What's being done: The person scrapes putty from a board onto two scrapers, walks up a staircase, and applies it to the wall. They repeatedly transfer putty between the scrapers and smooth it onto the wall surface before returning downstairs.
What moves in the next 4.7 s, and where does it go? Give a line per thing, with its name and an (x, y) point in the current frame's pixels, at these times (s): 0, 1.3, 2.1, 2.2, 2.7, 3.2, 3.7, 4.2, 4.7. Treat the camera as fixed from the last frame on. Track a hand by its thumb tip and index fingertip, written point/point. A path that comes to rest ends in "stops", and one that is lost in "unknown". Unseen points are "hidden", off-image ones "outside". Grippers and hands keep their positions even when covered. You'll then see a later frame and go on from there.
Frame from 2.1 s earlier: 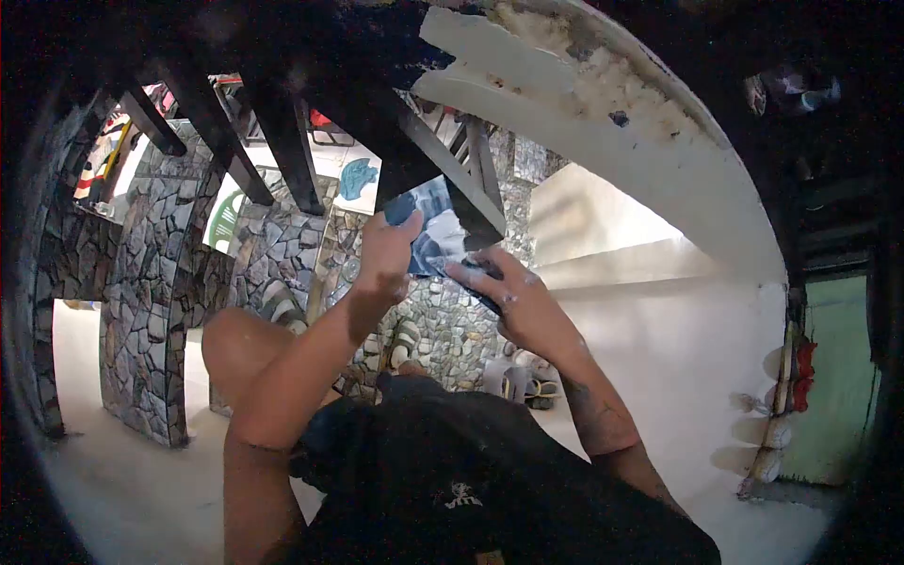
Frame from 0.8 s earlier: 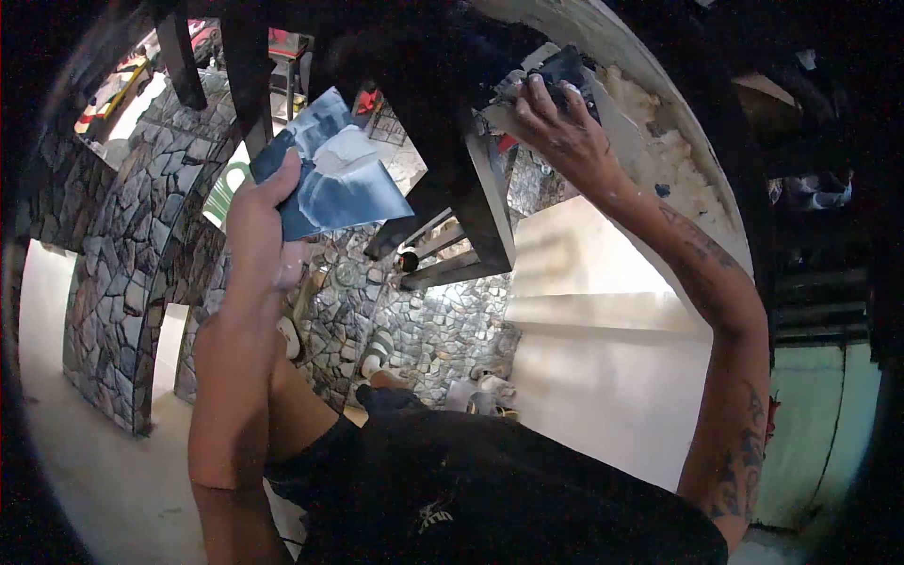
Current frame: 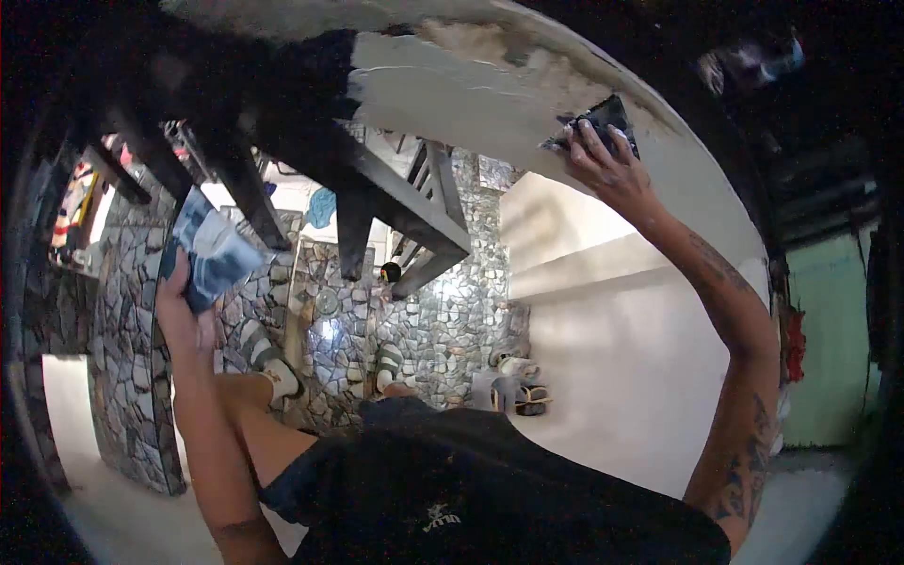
blue steel putty scraper: (209, 251) (258, 285) (161, 316) (162, 315) (182, 306) (225, 298) (399, 272) (362, 301) (331, 287)
dark steel putty scraper: (596, 130) (478, 202) (390, 75) (400, 76) (537, 112) (597, 211) (468, 298) (457, 349) (454, 304)
left hand: (183, 255)/(193, 247) (232, 291)/(243, 271) (139, 331)/(153, 311) (135, 327)/(149, 308) (158, 319)/(172, 297) (197, 305)/(212, 284) (388, 267)/(384, 261) (338, 300)/(333, 279) (306, 297)/(310, 284)
right hand: (584, 168)/(563, 146) (466, 242)/(429, 214) (394, 118)/(362, 104) (407, 119)/(373, 104) (528, 147)/(492, 128) (590, 254)/(568, 224) (474, 316)/(470, 279) (469, 361)/(454, 333) (470, 322)/(442, 289)

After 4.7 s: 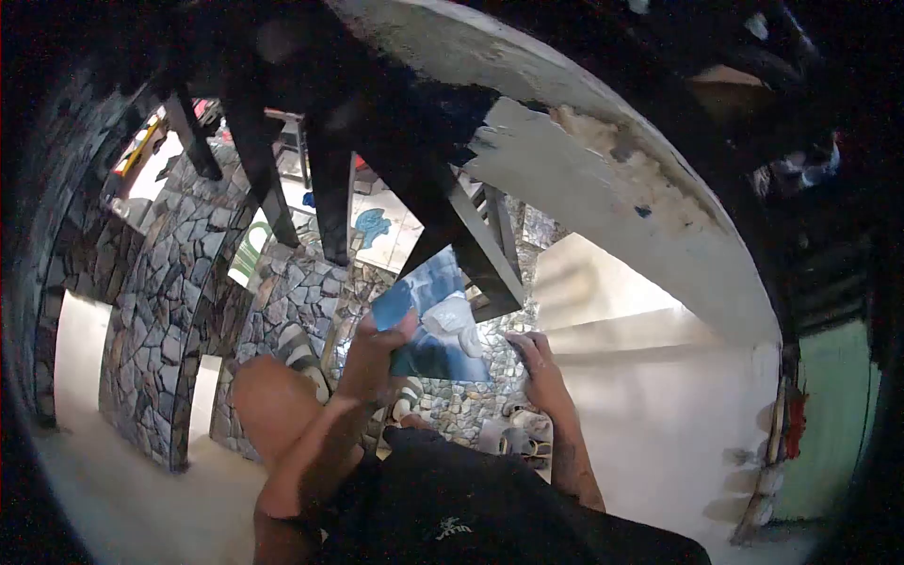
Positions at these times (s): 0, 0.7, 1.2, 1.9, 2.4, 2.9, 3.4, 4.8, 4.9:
blue steel putty scraper: (434, 319) (409, 324) (434, 336) (446, 344) (273, 265) (265, 456) (337, 490) (514, 380) (512, 381)
dark steel putty scraper: (520, 353) (516, 354) (512, 356) (509, 315) (428, 316) (438, 325) (455, 363) (546, 349) (539, 343)
left hand: (410, 324)/(411, 312) (390, 319)/(387, 310) (421, 328)/(415, 316) (436, 328)/(435, 321) (234, 273)/(227, 256) (254, 482)/(250, 457) (331, 511)/(317, 495) (514, 380)/(501, 375) (513, 378)/(503, 374)
right hand: (530, 371)/(513, 338) (520, 383)/(532, 329) (528, 369)/(515, 355) (541, 346)/(509, 311) (445, 315)/(425, 294) (454, 333)/(428, 315) (468, 364)/(443, 345) (541, 347)/(529, 341) (541, 347)/(530, 340)

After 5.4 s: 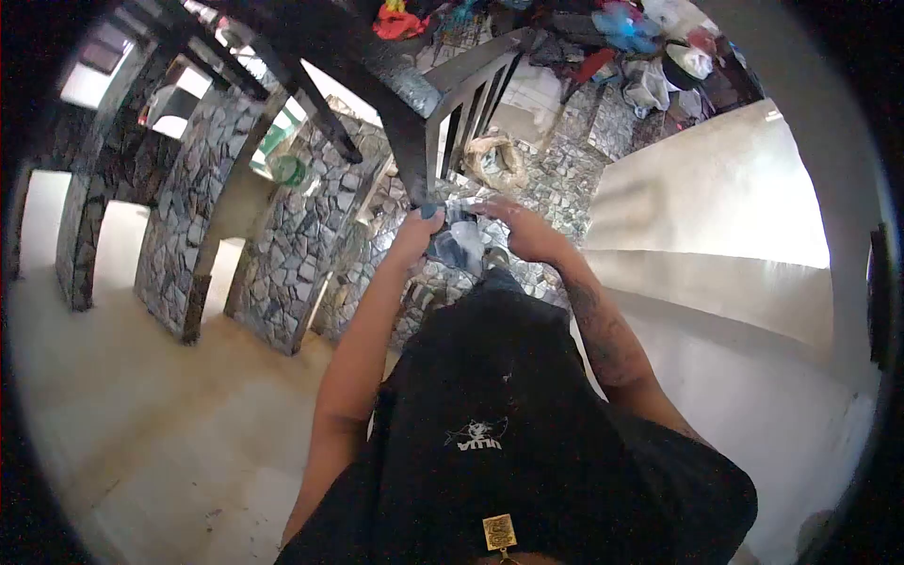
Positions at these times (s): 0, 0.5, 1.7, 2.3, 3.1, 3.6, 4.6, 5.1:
blue steel putty scraper: (453, 237) (512, 230) (585, 223) (570, 205) (574, 246) (559, 226) (164, 197) (186, 227)
dark steel putty scraper: (480, 213) (548, 235) (588, 287) (574, 277) (618, 285) (548, 280) hidden hidden
left hand: (444, 211)/(448, 217) (511, 199)/(509, 199) (582, 210)/(587, 205) (567, 191)/(563, 193) (577, 223)/(580, 227) (563, 204)/(555, 198) (151, 204)/(152, 202) (180, 223)/(187, 210)
right hand: (519, 236)/(473, 209) (556, 247)/(539, 220) (580, 306)/(594, 278) (581, 312)/(568, 271) (607, 301)/(621, 263) (549, 303)/(545, 272) unknown

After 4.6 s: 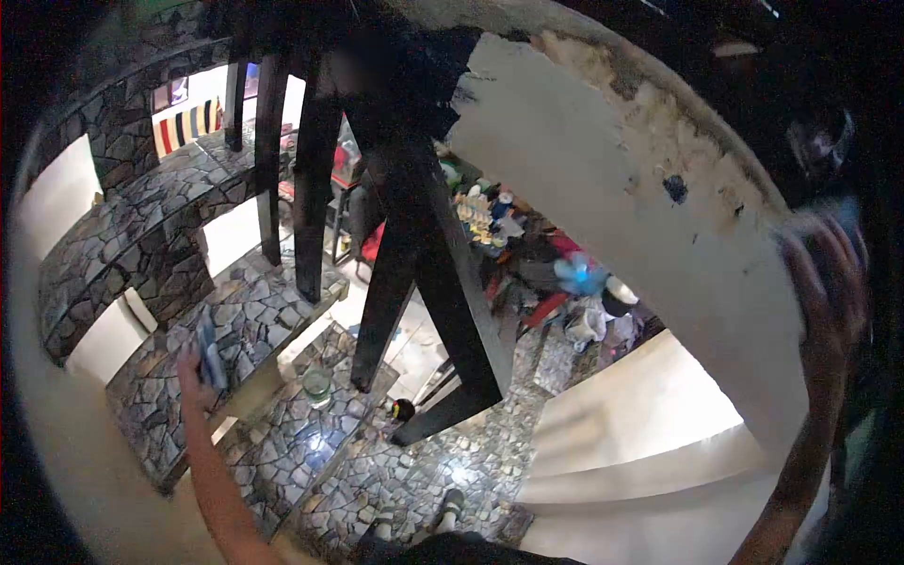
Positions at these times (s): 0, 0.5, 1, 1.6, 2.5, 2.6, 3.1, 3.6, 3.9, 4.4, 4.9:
blue steel putty scraper: (209, 350) (203, 384) (203, 384) (202, 382) (208, 376) (212, 372) (290, 414) (480, 472) (631, 457) (627, 460) (509, 450)
dark steel putty scraper: (822, 233) (454, 31) (436, 47) (460, 50) (619, 133) (654, 157) (771, 293) (687, 479) (660, 489) (622, 477) (641, 471)
left hand: (196, 349)/(192, 343) (199, 377)/(208, 367) (195, 370)/(205, 363) (193, 379)/(205, 369) (193, 383)/(208, 373) (196, 378)/(207, 371) (241, 372)/(236, 357) (492, 466)/(473, 432) (632, 457)/(622, 438) (632, 454)/(624, 441) (514, 445)/(504, 426)
right hand: (795, 280)/(785, 236) (485, 64)/(434, 68) (459, 70)/(423, 81) (490, 75)/(437, 82) (635, 189)/(591, 165) (654, 210)/(624, 187) (751, 334)/(738, 312) (679, 497)/(699, 465) (644, 502)/(678, 474) (612, 488)/(621, 469) (638, 481)/(646, 466)

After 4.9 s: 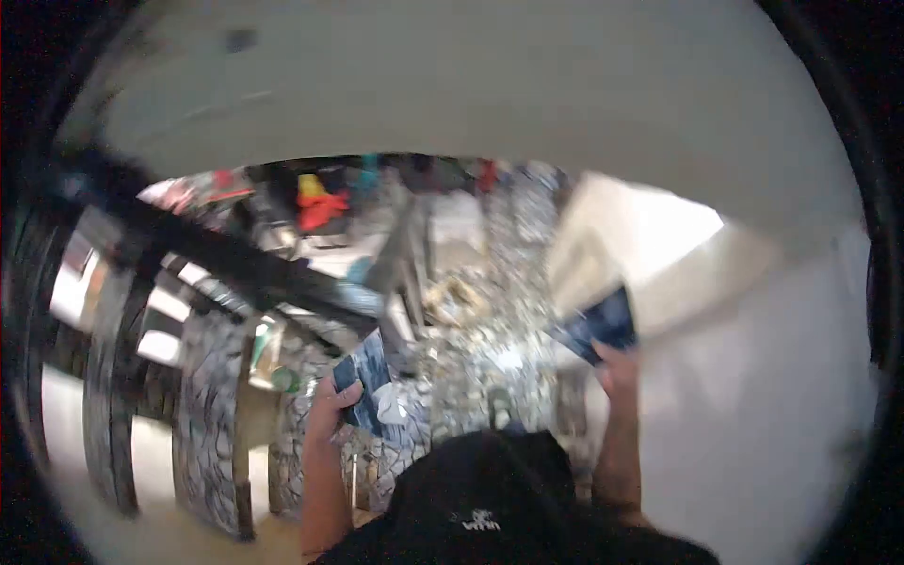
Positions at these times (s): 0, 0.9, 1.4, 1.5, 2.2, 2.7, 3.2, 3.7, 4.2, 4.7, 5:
blue steel putty scraper: (367, 387) (229, 434) (226, 419) (228, 420) (219, 423) (237, 423) (229, 423) (223, 430) (373, 409) (505, 362) (480, 361)
dark steel putty scraper: (597, 326) (80, 174) (93, 182) (100, 179) (105, 166) (131, 149) (209, 105) (486, 54) (652, 362) (553, 377) (542, 364)
left hand: (359, 384)/(359, 362) (221, 438)/(218, 429) (219, 431)/(219, 421) (221, 434)/(220, 423) (215, 436)/(213, 427) (227, 437)/(226, 428) (223, 435)/(223, 424) (214, 438)/(214, 426) (357, 413)/(349, 383) (497, 355)/(485, 333) (469, 359)/(452, 344)
right hand: (597, 343)/(604, 316) (112, 173)/(102, 205) (112, 173)/(105, 206) (121, 170)/(113, 202) (129, 169)/(123, 189) (161, 159)/(142, 181) (250, 145)/(211, 157) (480, 142)/(439, 130) (646, 387)/(656, 347) (537, 394)/(543, 371) (548, 430)/(548, 410)

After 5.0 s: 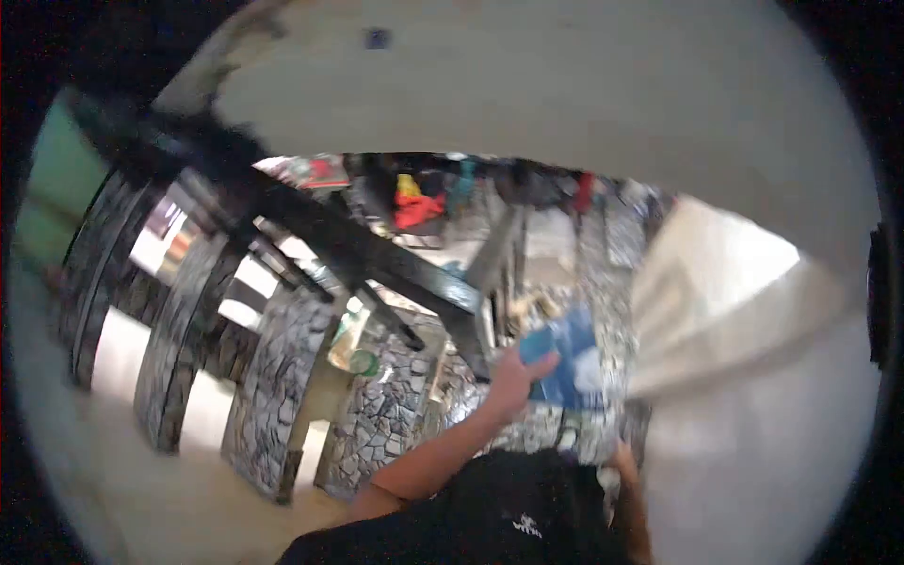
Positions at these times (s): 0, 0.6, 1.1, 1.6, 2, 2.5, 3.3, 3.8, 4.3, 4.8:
blue steel putty scraper: (565, 362) (423, 382) (539, 353) (566, 358) (607, 337) (339, 380) (274, 402) (270, 402) (271, 402) (279, 403)
dark steel putty scraper: (620, 375) (607, 361) (574, 342) (597, 370) (645, 390) (846, 338) (203, 125) (204, 139) (212, 135) (214, 133)
left hand: (556, 357)/(541, 343) (409, 383)/(402, 371) (538, 337)/(538, 334) (568, 340)/(569, 337) (610, 329)/(604, 318) (327, 379)/(311, 364) (264, 409)/(256, 415) (256, 409)/(253, 416) (256, 408)/(252, 416) (264, 409)/(260, 418)
right hand: (608, 453)/(612, 432) (607, 368)/(608, 343) (594, 368)/(562, 340) (597, 378)/(595, 358) (649, 401)/(647, 382) (757, 321)/(762, 294) (232, 131)/(220, 149) (228, 142)/(218, 158) (234, 132)/(218, 153) (244, 137)/(225, 157)

